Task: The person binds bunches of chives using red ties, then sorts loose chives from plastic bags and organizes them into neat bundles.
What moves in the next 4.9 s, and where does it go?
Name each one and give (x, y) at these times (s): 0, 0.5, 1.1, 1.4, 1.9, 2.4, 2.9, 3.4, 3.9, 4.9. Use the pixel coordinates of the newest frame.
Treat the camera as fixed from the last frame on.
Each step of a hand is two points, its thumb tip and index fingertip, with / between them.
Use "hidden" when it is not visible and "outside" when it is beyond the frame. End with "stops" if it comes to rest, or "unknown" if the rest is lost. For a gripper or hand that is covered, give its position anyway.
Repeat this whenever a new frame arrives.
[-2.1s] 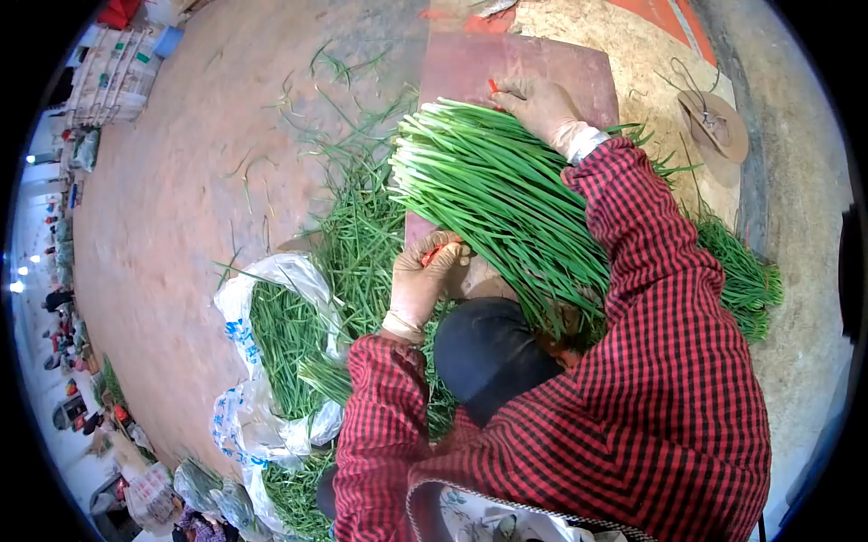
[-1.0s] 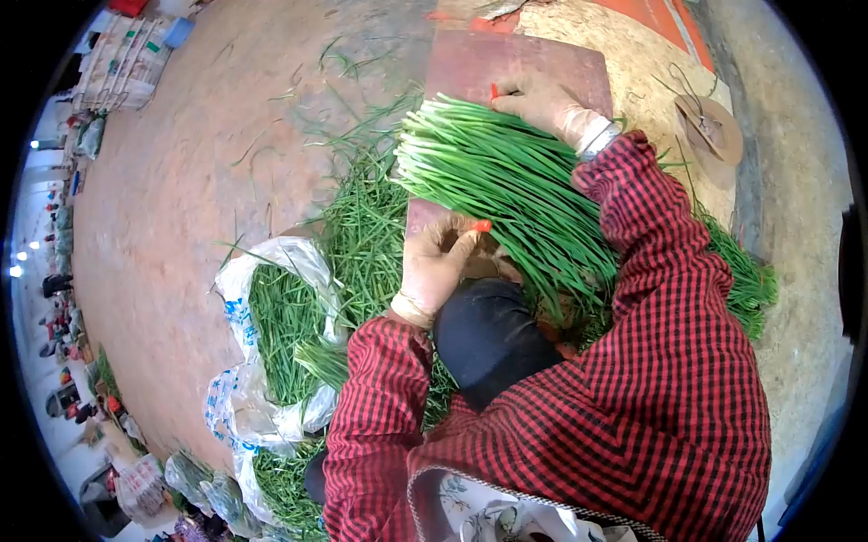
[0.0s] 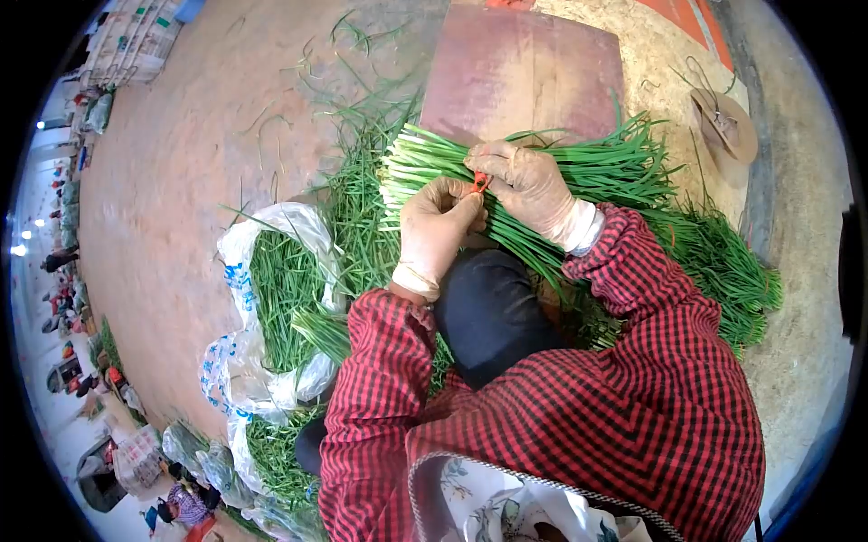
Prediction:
red plastic tie: (480, 182) (474, 178) (476, 193) (478, 190) (480, 192) (476, 192) (477, 198) (478, 194) (478, 193) (474, 204)
left hand: (477, 195)/(475, 196) (478, 186)/(474, 191) (432, 158)/(416, 152) (335, 162)/(348, 164) (315, 179)/(303, 166) (247, 201)/(257, 187) (382, 172)/(379, 144) (381, 203)/(383, 196) (329, 195)/(326, 190) (352, 149)/(313, 109)
right hand: (491, 178)/(470, 165) (477, 169)/(470, 160) (473, 159)/(475, 153) (475, 154)/(476, 151) (474, 156)/(476, 153) (473, 158)/(474, 152) (472, 162)/(472, 157) (473, 158)/(475, 154) (472, 158)/(472, 153) (466, 169)/(469, 164)

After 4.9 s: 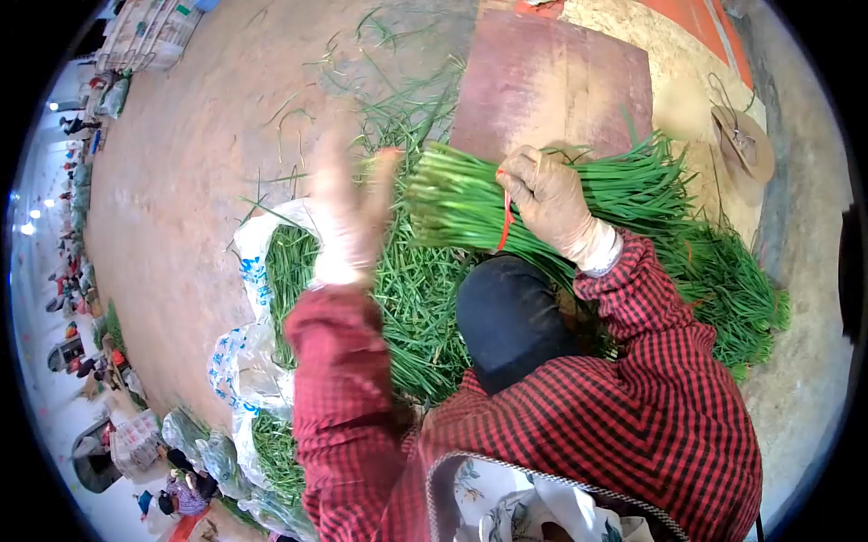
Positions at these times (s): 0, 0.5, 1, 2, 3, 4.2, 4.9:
large bunch of chives: (540, 201) (579, 155) (597, 152) (597, 120) (553, 120) (558, 227) (724, 379)
red plastic tie: (507, 214) (531, 170) (533, 188) hidden (492, 168) (436, 377) (764, 367)
left hand: (390, 152)/(352, 107) (480, 172)/(470, 143) (529, 238)/(508, 142) (522, 214)/(499, 139) (502, 232)/(446, 139) (450, 368)/(460, 296) (476, 291)/(478, 235)
right hand: (502, 179)/(504, 174) (548, 168)/(545, 159) (530, 158)/(532, 149) (490, 232)/(492, 185) (510, 183)/(505, 198) (798, 369)/(831, 312) (761, 372)/(760, 364)

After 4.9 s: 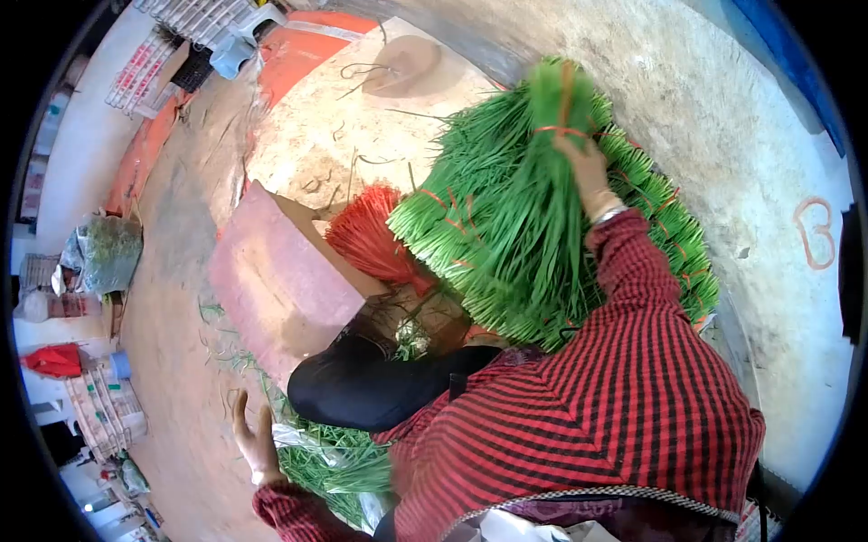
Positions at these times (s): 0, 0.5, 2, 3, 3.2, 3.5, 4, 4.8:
large bunch of chives: (549, 196) (572, 173) (573, 162) (573, 162) (573, 162) (573, 162) (573, 162) hidden
red plastic tie: (560, 130) (603, 132) (603, 132) (603, 132) (603, 132) (603, 132) hidden hidden
red plastic tie: hidden hidden hidden (372, 238) (359, 271) (386, 283) (258, 273) (257, 313)
small bunch of chives: (315, 479) (315, 479) (315, 479) (315, 479) (315, 479) (315, 479) (315, 479) (363, 477)
left hand: (265, 411)/(244, 392) (294, 452)/(284, 445) (323, 455)/(317, 446) (272, 382)/(264, 367) (309, 293)/(306, 273) (377, 282)/(371, 278) (251, 316)/(256, 312) (330, 476)/(339, 488)
right hand: (557, 139)/(564, 131) (581, 149)/(620, 164) (492, 219)/(494, 219) (359, 231)/(365, 239) (365, 273)/(374, 275) (389, 282)/(384, 279) (416, 283)/(411, 282) (458, 291)/(455, 287)

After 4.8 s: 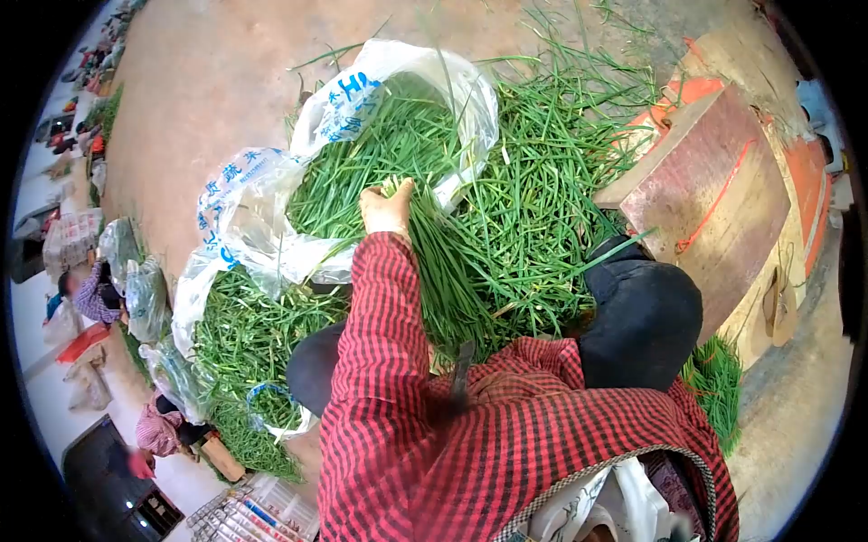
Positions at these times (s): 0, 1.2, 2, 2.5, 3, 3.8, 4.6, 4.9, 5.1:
small bunch of chives: (437, 264) (421, 289) (396, 539) (451, 492) (495, 460) (811, 382) (704, 184) stops
clear plastic bag with blue print: (359, 163) (359, 163) (359, 163) (359, 163) (359, 163) (359, 163) (359, 163) (350, 189) (343, 200)
left hand: (407, 184)/(376, 191) (402, 199)/(396, 197) (372, 435)/(366, 403) (324, 462)/(328, 402) (463, 425)/(436, 402) (314, 349)/(321, 326) (332, 281)/(319, 250) (309, 285)/(308, 286) (295, 283)/(296, 286)
right hand: (640, 370)/(641, 362) (657, 374)/(657, 367) (391, 475)/(346, 426) (452, 446)/(424, 400) (481, 428)/(468, 406) unknown

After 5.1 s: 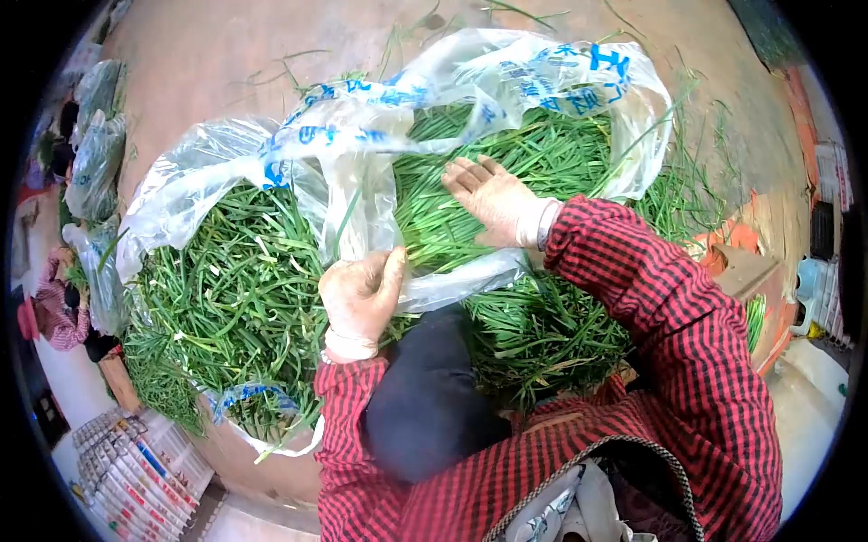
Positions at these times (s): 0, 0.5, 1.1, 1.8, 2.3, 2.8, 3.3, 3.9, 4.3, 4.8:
thick handful of loose chives: (468, 217) (468, 217) (514, 195) (575, 165) (752, 175) (749, 475) (701, 404) (692, 352) (720, 322) (720, 325)
clear plastic bag with blue print: (475, 169) (481, 167) (492, 163) (490, 183) stops
left hand: (400, 256)/(392, 258) (386, 247)/(378, 220) (399, 238)/(392, 216) (450, 234)/(438, 187) (516, 229)/(463, 142) (735, 471)/(769, 416) (699, 424)/(715, 405) (732, 411)/(739, 403) (710, 443)/(716, 415) (699, 413)/(708, 417)
right hand: (481, 225)/(448, 174) (442, 239)/(404, 204) (417, 215)/(409, 191) (577, 199)/(575, 122) unknown

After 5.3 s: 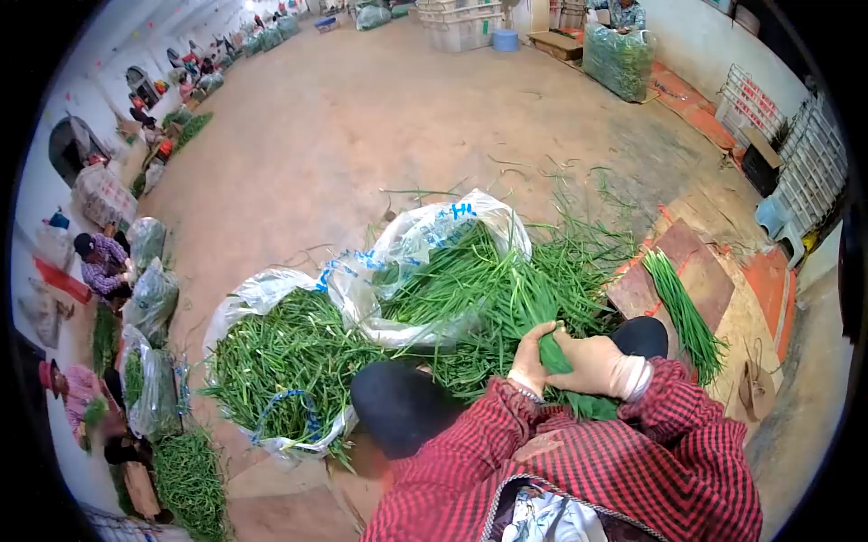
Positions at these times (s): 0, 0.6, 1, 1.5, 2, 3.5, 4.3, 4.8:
thick handful of loose chives: (542, 332) (549, 313) (494, 338) (463, 395) (474, 410) (457, 391) (458, 405) (470, 404)
left hand: (549, 323)/(559, 321) (538, 403)/(542, 374) (492, 433)/(492, 401) (468, 471)/(468, 454) (459, 490)/(461, 467) (454, 478)/(453, 458) (442, 488)/(443, 466) (440, 477)/(445, 456)
right hand: (561, 367)/(567, 334) (615, 268)/(579, 253) (566, 271)/(548, 262) (521, 324)/(511, 310) (562, 271)/(555, 271) (500, 348)/(500, 356) (522, 332)/(521, 330) (500, 367)/(498, 341)

